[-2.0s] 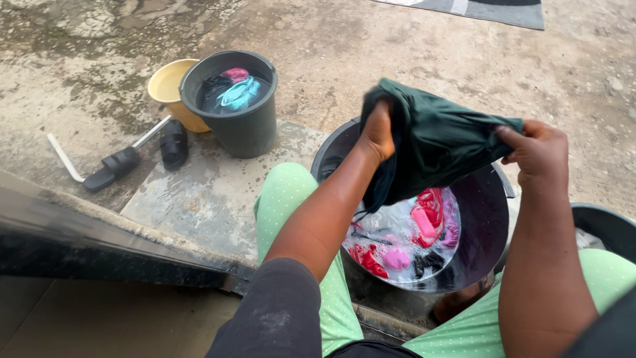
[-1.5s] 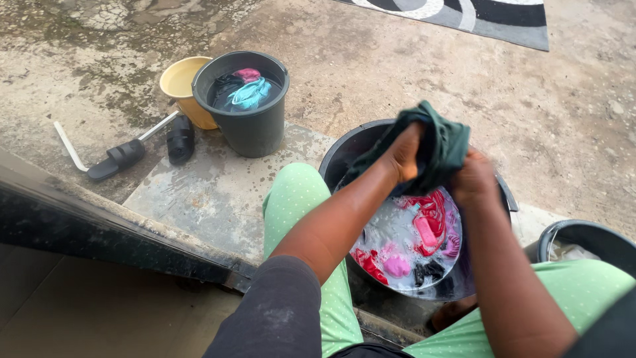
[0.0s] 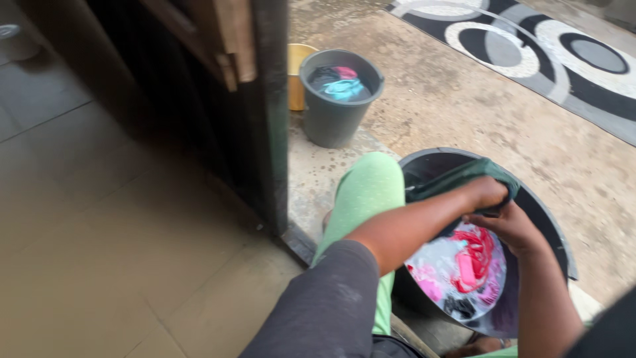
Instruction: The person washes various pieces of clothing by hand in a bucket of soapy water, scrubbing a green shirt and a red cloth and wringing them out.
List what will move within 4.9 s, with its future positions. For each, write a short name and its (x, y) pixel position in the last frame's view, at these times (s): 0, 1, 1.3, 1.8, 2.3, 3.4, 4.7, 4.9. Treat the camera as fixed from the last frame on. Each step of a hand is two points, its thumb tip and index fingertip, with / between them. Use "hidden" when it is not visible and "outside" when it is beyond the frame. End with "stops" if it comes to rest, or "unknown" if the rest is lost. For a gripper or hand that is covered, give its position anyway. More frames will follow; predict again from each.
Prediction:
dark green garment: (467, 187) (490, 214) (469, 220) (505, 206) (507, 207) (442, 215) (443, 219) (428, 214)
left hand: (509, 191)/(508, 197) (442, 175)/(440, 175) (427, 161)/(427, 160) (466, 145)/(464, 134) (489, 131)/(487, 122) (422, 184)/(427, 182) (426, 200)/(427, 200) (446, 230)/(449, 226)
right hand: (476, 217)/(481, 197) (554, 216)/(563, 210) (547, 239)/(546, 223) (598, 222)/(599, 214) (614, 224)/(613, 219) (472, 226)/(471, 220) (488, 224)/(473, 216) (454, 227)/(452, 223)

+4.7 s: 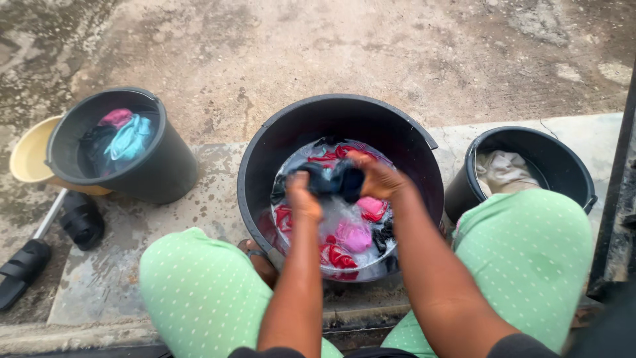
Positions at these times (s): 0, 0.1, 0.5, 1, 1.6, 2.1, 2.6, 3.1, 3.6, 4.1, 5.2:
dark green garment: (328, 181) (315, 184) (328, 199) (317, 228) (328, 198) (325, 187) (321, 204) (323, 217) (323, 217) (299, 214) (301, 219)
left hand: (304, 173)/(306, 171) (339, 186)/(340, 179) (313, 194)/(325, 208) (306, 189)/(318, 199) (311, 170)/(321, 169) (258, 172)/(272, 158) (284, 179)/(303, 169) (286, 188)/(310, 185) (304, 203)/(298, 203) (300, 196)/(310, 194) (290, 189)/(318, 189)
right hand: (360, 162)/(347, 160) (342, 178)/(341, 172) (301, 223)/(310, 214) (302, 225)/(309, 212) (340, 181)/(328, 192) (397, 150)/(380, 148) (333, 178)/(332, 187) (330, 188)/(330, 189) (329, 190)/(329, 190) (318, 242)/(315, 241) (312, 236)/(314, 235)

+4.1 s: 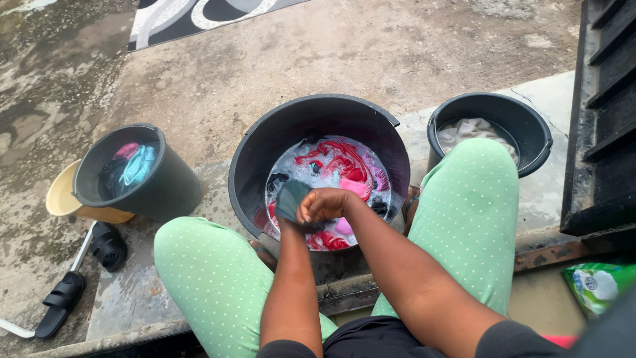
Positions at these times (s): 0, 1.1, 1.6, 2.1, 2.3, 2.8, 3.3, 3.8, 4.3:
dark green garment: (295, 203) (299, 209) (314, 217) (316, 217) (316, 216) (322, 218) (327, 211) (322, 209) (321, 206)
pink soap bar: (353, 187) (353, 187) (353, 187) (353, 187) (353, 187) (353, 187) (352, 186) (355, 204) (338, 184)
left hand: (298, 191)/(307, 189) (285, 183)/(308, 179) (334, 199)/(329, 205) (338, 196)/(318, 192) (339, 197)/(317, 194) (337, 194)/(343, 206) (315, 190)/(325, 195) (305, 190)/(320, 198) (301, 186)/(325, 176)
right hand: (309, 219)/(307, 218) (313, 224)/(315, 224) (320, 229)/(318, 229) (322, 228)/(320, 229) (322, 228)/(321, 228) (337, 217)/(337, 218) (359, 200)/(360, 192) (361, 196)/(360, 196) (325, 183)/(320, 182)

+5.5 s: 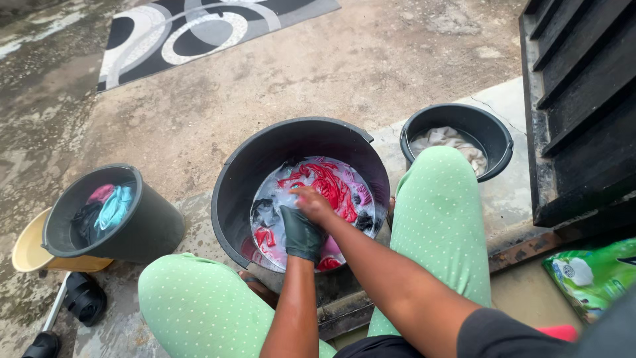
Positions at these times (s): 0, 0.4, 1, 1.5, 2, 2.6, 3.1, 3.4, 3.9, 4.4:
dark green garment: (301, 233) (300, 231) (305, 227) (309, 222) (299, 225) (297, 216) (318, 208) (310, 201) (312, 223) (319, 233)
pink soap bar: hidden hidden (307, 191) (318, 194) (337, 190) stops
left hand: (283, 201)/(303, 193) (280, 200)/(294, 192) (286, 200)/(316, 191) (288, 197)/(324, 190) (284, 197)/(313, 189) (275, 184)/(301, 181) (281, 205)/(293, 203) (280, 209)/(288, 205) (306, 209)/(314, 206) (301, 204)/(309, 201)
right hand: (294, 203)/(286, 193) (296, 204)/(290, 198) (319, 192)/(309, 185) (325, 185)/(324, 176) (302, 188)/(300, 182) (322, 193)/(313, 207) (352, 159)/(336, 161) (344, 159)/(333, 163) (313, 198)/(320, 200) (300, 203)/(310, 206)

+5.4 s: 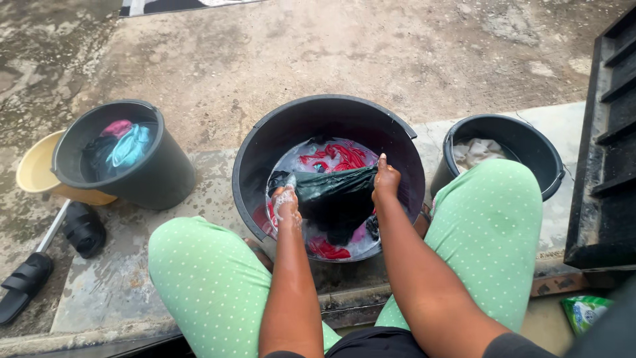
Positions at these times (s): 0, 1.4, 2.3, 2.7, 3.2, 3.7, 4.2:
dark green garment: (334, 197) (329, 232) (324, 211) (319, 223) (325, 232) (333, 213) (326, 217)
left hand: (289, 184)/(292, 189) (304, 185)/(315, 190) (313, 188)/(309, 196) (314, 216)/(308, 221) (305, 207)/(298, 203) (311, 194)/(306, 198) (312, 192)/(322, 197)
right hand: (383, 153)/(378, 172) (314, 187)/(316, 194) (337, 176)/(343, 180) (327, 211)/(333, 193) (332, 222)/(335, 211) (305, 204)/(309, 204) (318, 196)/(325, 199)

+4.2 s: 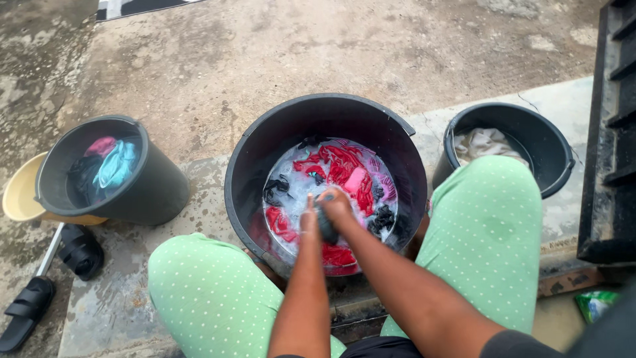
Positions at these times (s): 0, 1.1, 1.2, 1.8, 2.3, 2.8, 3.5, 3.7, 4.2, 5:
dark green garment: (326, 219) (315, 175) (323, 174) (324, 218) (319, 225) (316, 158) (309, 181) (309, 181) (315, 190) (317, 188)
left hand: (310, 196)/(320, 200) (293, 151)/(296, 148) (299, 155)/(306, 148) (314, 191)/(318, 196) (296, 191)/(312, 192) (277, 140)/(286, 144) (316, 228)/(310, 225) (314, 226)/(306, 225) (304, 213)/(304, 216) (305, 219)/(306, 220)
right hand: (315, 201)/(323, 203) (325, 164)/(331, 150) (323, 157)/(323, 157) (313, 209)/(320, 199) (310, 205)/(307, 194) (339, 132)/(333, 136) (330, 219)/(325, 204) (329, 225)/(330, 221) (324, 194)/(330, 190) (328, 184)/(328, 176)

